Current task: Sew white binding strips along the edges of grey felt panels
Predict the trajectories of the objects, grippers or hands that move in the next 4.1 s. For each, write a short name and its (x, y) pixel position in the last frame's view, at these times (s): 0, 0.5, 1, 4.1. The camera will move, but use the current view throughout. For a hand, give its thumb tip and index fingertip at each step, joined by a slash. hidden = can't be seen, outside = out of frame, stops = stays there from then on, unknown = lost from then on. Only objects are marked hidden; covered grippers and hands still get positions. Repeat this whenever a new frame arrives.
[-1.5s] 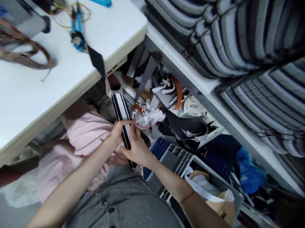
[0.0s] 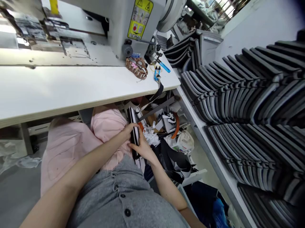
bunch of black and white strips: (135, 134) (135, 133) (142, 133) hidden
right hand: (129, 146)/(139, 128) (130, 144)/(138, 127) (140, 140)/(143, 127) unknown

